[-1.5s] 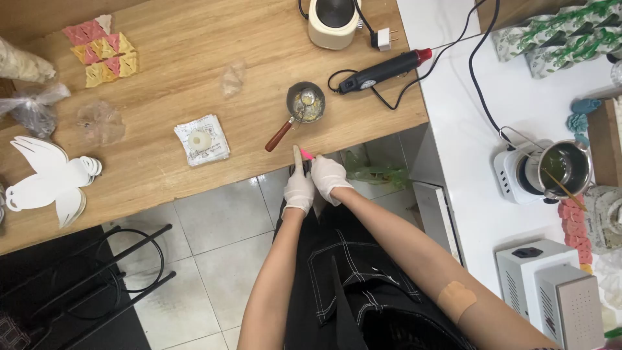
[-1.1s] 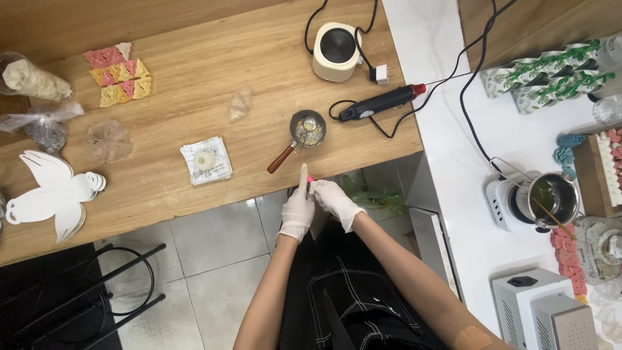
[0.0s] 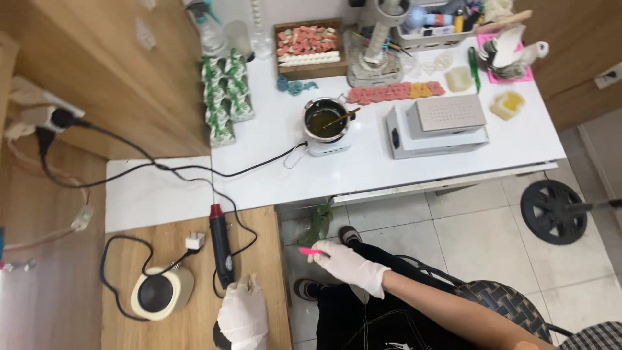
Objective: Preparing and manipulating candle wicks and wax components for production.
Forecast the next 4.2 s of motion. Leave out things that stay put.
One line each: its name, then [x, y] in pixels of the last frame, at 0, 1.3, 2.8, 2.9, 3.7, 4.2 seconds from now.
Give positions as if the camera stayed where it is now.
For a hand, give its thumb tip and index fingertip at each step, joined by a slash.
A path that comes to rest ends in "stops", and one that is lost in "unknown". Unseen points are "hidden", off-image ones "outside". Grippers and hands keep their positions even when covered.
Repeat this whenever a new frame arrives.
pink scraping tool: [310, 251] [445, 56] [228, 330] [223, 342] outside outside
left hand: [255, 278]/[246, 275] [337, 199]/[330, 187] outside/[214, 343] outside outside/[202, 346] outside/[202, 341]
right hand: [316, 256]/[311, 259] [442, 60]/[442, 51] [242, 332]/[224, 328] [236, 344]/[218, 339] outside outside

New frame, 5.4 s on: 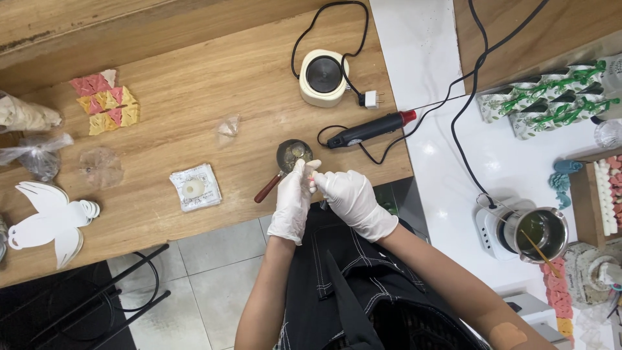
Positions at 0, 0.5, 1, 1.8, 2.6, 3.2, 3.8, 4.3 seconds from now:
pink scraping tool: [312, 183] [302, 187] [296, 163] [299, 159] [289, 160] stops
small clear plastic mold: [308, 179] [298, 185] [292, 166] [294, 163] [288, 166] [288, 164] stops
left hand: [299, 161]/[317, 164] [286, 171]/[302, 171] [280, 154]/[295, 157] [285, 151]/[298, 156] [282, 152]/[295, 156] [283, 153]/[295, 159] [280, 147]/[294, 151] [282, 146]/[296, 151]
right hand: [318, 184]/[322, 183] [310, 190]/[309, 187] [299, 165]/[303, 168] [304, 165]/[307, 165] [292, 164]/[295, 165] [293, 160]/[292, 157] stops

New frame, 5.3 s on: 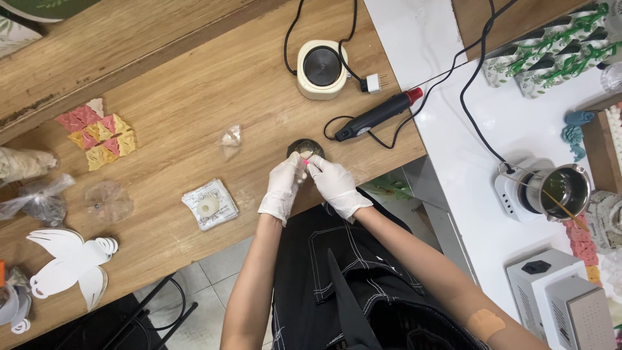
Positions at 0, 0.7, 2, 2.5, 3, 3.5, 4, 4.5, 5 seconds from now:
left hand: [297, 152]/[310, 156] [300, 153]/[311, 156] [279, 149]/[292, 147] [289, 148]/[292, 148] [292, 146]/[294, 149] [279, 138]/[294, 143] [283, 143]/[297, 149] [278, 144]/[291, 148] [282, 145]/[288, 149]

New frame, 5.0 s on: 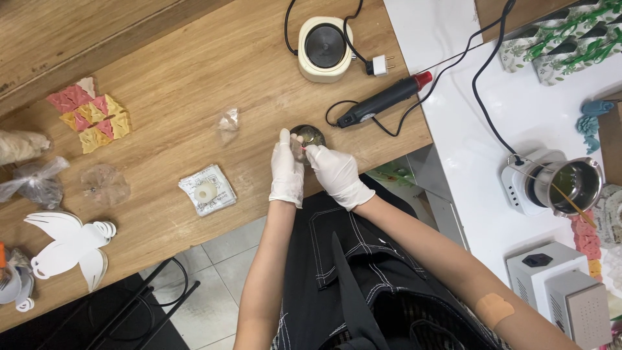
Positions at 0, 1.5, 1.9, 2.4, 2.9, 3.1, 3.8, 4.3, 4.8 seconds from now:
left hand: [282, 131]/[289, 135] [292, 132]/[299, 137] [296, 133]/[303, 140] [291, 129]/[303, 135] [294, 131]/[298, 136] [293, 131]/[299, 135] [299, 133]/[303, 146] [290, 130]/[296, 139] [291, 129]/[297, 137]

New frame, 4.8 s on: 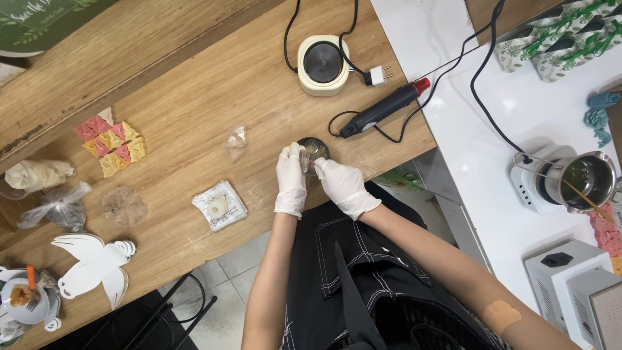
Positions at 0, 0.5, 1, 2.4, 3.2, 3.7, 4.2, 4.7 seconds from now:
pink scraping tool: [313, 162] [310, 158] [313, 156] [314, 156] [326, 166] [341, 170] [331, 161] [370, 157]
left hand: [294, 142]/[300, 150] [296, 146]/[303, 152] [298, 148]/[301, 148] [298, 148]/[300, 150] [306, 196]/[299, 193] [306, 193]/[301, 190] [302, 195]/[297, 193] [287, 179]/[286, 166]
right hand: [316, 167]/[318, 166] [314, 165]/[316, 161] [316, 161]/[319, 161] [319, 159]/[322, 162] [329, 166]/[329, 180] [344, 172]/[347, 184] [334, 160]/[343, 164] [374, 163]/[379, 160]

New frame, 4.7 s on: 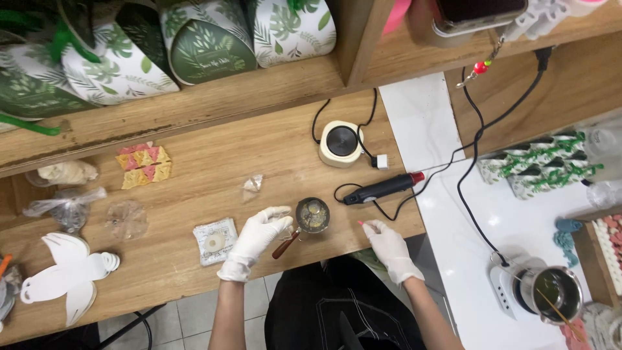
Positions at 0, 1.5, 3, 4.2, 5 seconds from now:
pink scraping tool: [362, 223] [357, 244] [313, 207] [308, 219] [301, 222]
small clear plastic mold: hidden [310, 227] [305, 210] [301, 216] [299, 219]
left hand: [289, 220]/[290, 211] [320, 234]/[316, 211] [293, 193]/[306, 194] [292, 196]/[306, 198] [294, 196]/[308, 199]
right hand: [364, 228]/[368, 227] [357, 253]/[359, 245] [317, 213]/[318, 210] [312, 226]/[316, 225] [307, 230]/[308, 226]

